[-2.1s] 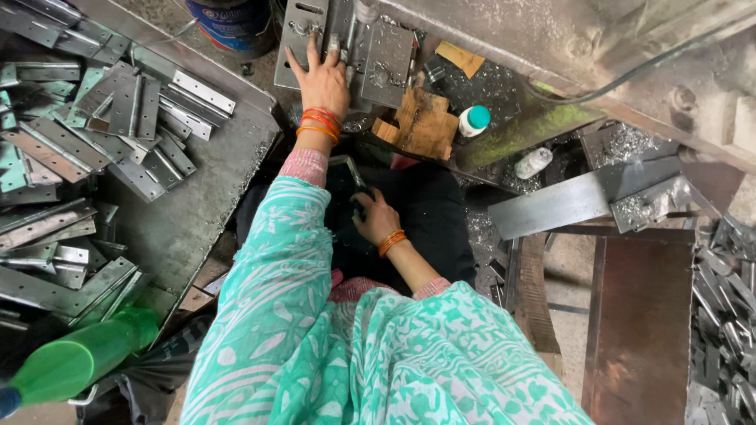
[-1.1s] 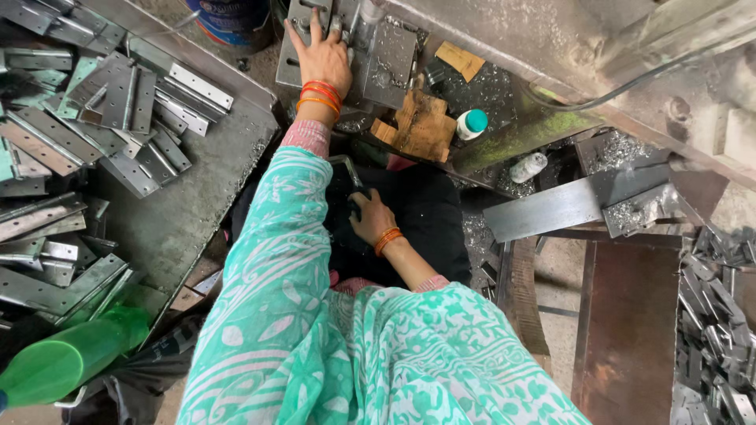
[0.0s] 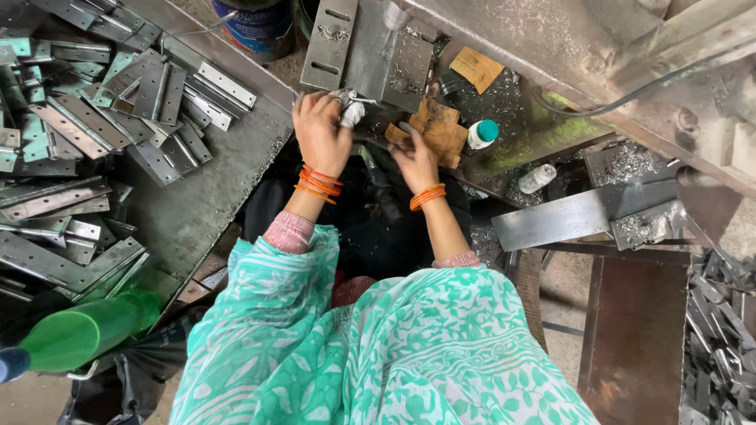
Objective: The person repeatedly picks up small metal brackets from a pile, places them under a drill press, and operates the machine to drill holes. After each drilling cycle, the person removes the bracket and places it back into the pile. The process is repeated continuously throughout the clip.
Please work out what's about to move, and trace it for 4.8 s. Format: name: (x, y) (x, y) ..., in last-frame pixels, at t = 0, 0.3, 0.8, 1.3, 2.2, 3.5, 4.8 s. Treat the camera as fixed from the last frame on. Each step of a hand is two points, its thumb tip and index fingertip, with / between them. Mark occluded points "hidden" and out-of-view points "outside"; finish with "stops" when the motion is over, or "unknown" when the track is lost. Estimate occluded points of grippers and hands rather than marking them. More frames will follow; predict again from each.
drill press lever with black grip: (378, 179) (378, 179) (378, 179) (372, 166) (368, 185) (367, 167) (354, 160)
steel hinge bracket: (364, 103) (389, 87) (359, 90) (364, 70) (365, 54) (371, 32) (363, 35)
left hand: (346, 119)/(341, 111) (350, 84)/(356, 67) (348, 129)/(345, 114) (352, 97)/(349, 91) (352, 92)/(351, 86) (364, 62)/(357, 61) (210, 160)/(187, 154)
right hand: (391, 149)/(402, 127) (417, 101)/(422, 98) (374, 119)/(376, 95) (366, 195)/(385, 160) (363, 215)/(366, 186) (368, 200)/(370, 174) (360, 191)/(360, 170)

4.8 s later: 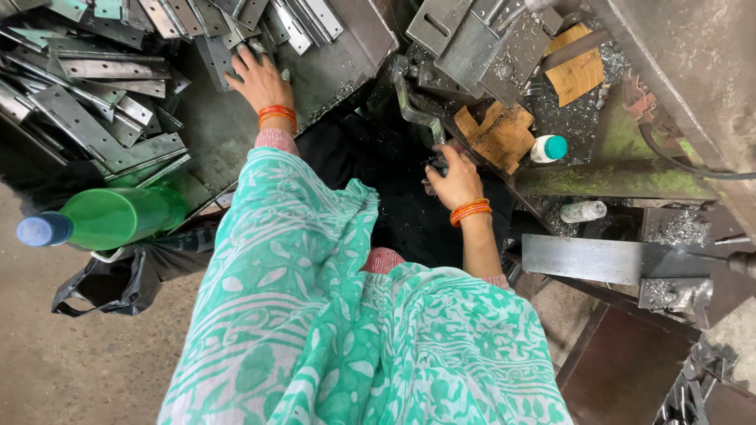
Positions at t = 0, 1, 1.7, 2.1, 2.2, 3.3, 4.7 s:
drill press lever with black grip: (437, 136) (445, 136) (448, 138) (436, 163) (431, 165) (445, 132) (452, 158)
steel hinge bracket: hidden (322, 53) (484, 44) (490, 38) (487, 43) (499, 17) (527, 10)
left hand: (283, 73)/(263, 58) (307, 81)/(297, 51) (454, 90)/(458, 80) (457, 85)/(468, 69) (455, 88)/(468, 70) (467, 52)/(468, 49) (504, 36)/(494, 30)
right hand: (430, 169)/(438, 147) (428, 171)/(439, 149) (431, 170)/(446, 148) (417, 194)/(428, 169) (414, 196)/(424, 173) (430, 167)/(444, 146) (433, 195)/(445, 170)

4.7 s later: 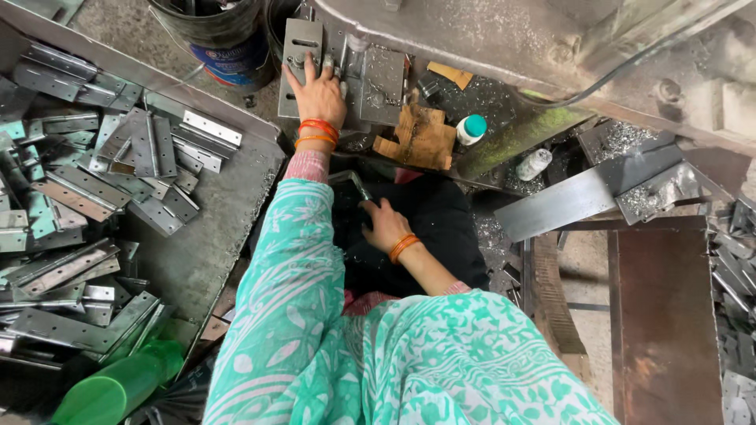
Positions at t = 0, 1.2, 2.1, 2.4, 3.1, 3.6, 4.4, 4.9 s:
drill press lever with black grip: (361, 191) (358, 187) (352, 177) (358, 203) (360, 196) (352, 203) (355, 195) (352, 190)
steel hinge bracket: (344, 57) (347, 141) (342, 101) (342, 99) (345, 76) (341, 78) (347, 56) (342, 58)
left hand: (340, 83)/(333, 82) (312, 142)/(313, 133) (331, 143)/(332, 134) (329, 142)/(328, 133) (332, 120)/(331, 116) (336, 112)/(335, 105) (337, 95)/(334, 94) (333, 100)/(326, 94)
right hand: (364, 228)/(363, 203) (378, 147)/(377, 144) (358, 203)/(360, 173) (359, 240)/(357, 216) (362, 238)/(360, 215) (357, 238)/(355, 215) (358, 227)/(356, 207) (361, 222)/(359, 198)

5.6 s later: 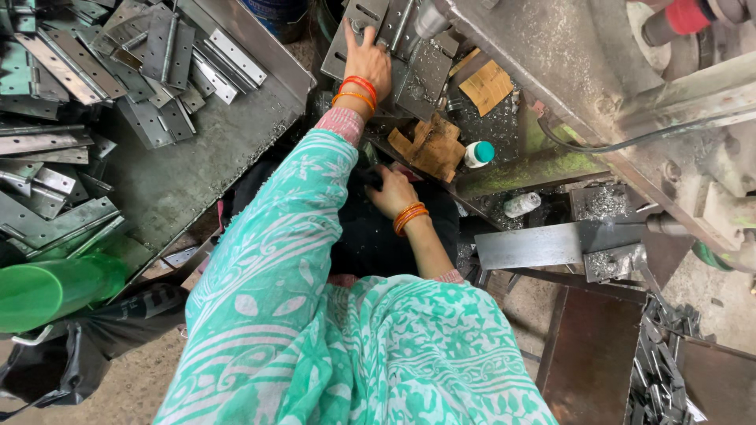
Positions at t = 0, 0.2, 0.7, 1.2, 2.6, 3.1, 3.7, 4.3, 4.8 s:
drill press lever with black grip: (370, 156) (374, 154) (358, 182) (342, 166) (384, 162) (381, 155) (381, 152) (378, 155) (372, 166)
steel hinge bracket: hidden hidden hidden hidden (390, 83) (398, 58) (397, 60) (393, 50) (395, 48)
left hand: (381, 70)/(379, 63) (382, 68)/(379, 64) (354, 111)/(353, 97) (182, 144)/(148, 130) (376, 133)/(379, 112) (382, 99)/(390, 85) (381, 94)/(375, 92) (383, 93)/(377, 88) (379, 87)/(376, 82)
right hand: (368, 189)/(375, 168) (371, 187)/(377, 167) (355, 212)/(362, 190) (362, 189)/(365, 172) (371, 182)/(383, 161) (373, 188)/(381, 169) (374, 186)/(381, 171) (370, 186)/(377, 164) (360, 209)/(364, 191)

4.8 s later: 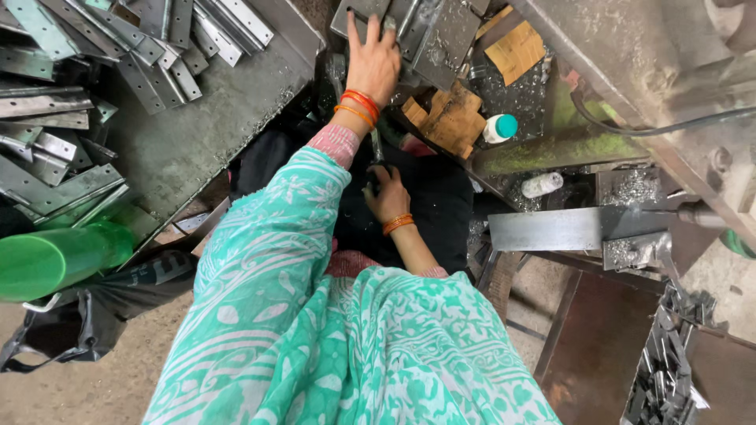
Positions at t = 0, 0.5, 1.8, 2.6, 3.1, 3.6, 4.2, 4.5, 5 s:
drill press lever with black grip: (377, 150) (375, 158) (378, 145) (392, 149) (392, 149) (392, 149) (379, 149) (383, 141) (375, 156)
steel hinge bracket: (409, 20) (418, 14) (422, 4) (391, 77) (420, 88) (395, 55) (405, 38) stops
left hand: (390, 64)/(387, 57) (398, 55)/(397, 49) (401, 44)/(400, 34) (372, 107)/(371, 97) (378, 83)/(383, 69) (376, 108)/(372, 86) (377, 83)/(382, 69) (377, 85)/(382, 75) (389, 82)/(385, 69)
right hand: (364, 192)/(369, 175) (368, 195)/(375, 174) (374, 178)/(381, 156) (371, 160)/(390, 130) (435, 109)/(442, 99) (391, 113)/(391, 83) (369, 190)/(375, 171) (377, 174)/(386, 152) (365, 196)/(371, 176)

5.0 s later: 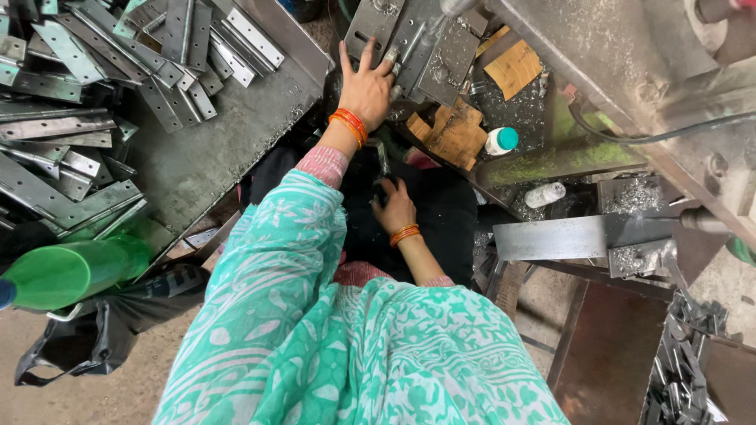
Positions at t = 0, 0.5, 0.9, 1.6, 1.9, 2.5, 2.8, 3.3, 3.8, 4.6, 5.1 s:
drill press lever with black grip: (383, 161) (379, 154) (379, 149) (379, 147) (379, 149) (363, 170) (354, 159) (355, 150) (372, 145) (395, 151) (384, 168)
steel hinge bracket: (410, 50) (413, 31) (414, 29) (420, 18) (416, 15) (415, 9) (415, 9) (415, 9) (415, 9) (415, 9) hidden
steel hinge bracket: hidden hidden hidden hidden hidden hidden hidden hidden (226, 126) (401, 64) (406, 50)
dark steel hinge bracket: (187, 32) (187, 32) (187, 32) (187, 32) (187, 32) (187, 32) (187, 32) (179, 41) (164, 21) stops
left hand: (394, 90)/(390, 77) (393, 68)/(393, 62) (397, 63)/(394, 60) (401, 63)/(397, 59) (402, 49)/(398, 45) (382, 70)/(378, 60) (249, 108)/(240, 84) (203, 74)/(195, 69) (217, 147)/(210, 143) (387, 112)/(391, 100) (389, 100)/(400, 83)
right hand: (374, 201)/(379, 181) (373, 193)/(377, 175) (377, 190)/(383, 168) (376, 188)/(383, 166) (379, 188)/(385, 168) (377, 195)/(384, 169) (376, 185)/(378, 169) (377, 186)/(378, 170) (373, 179)/(376, 163) (379, 185)/(387, 165) (372, 202)/(375, 184)

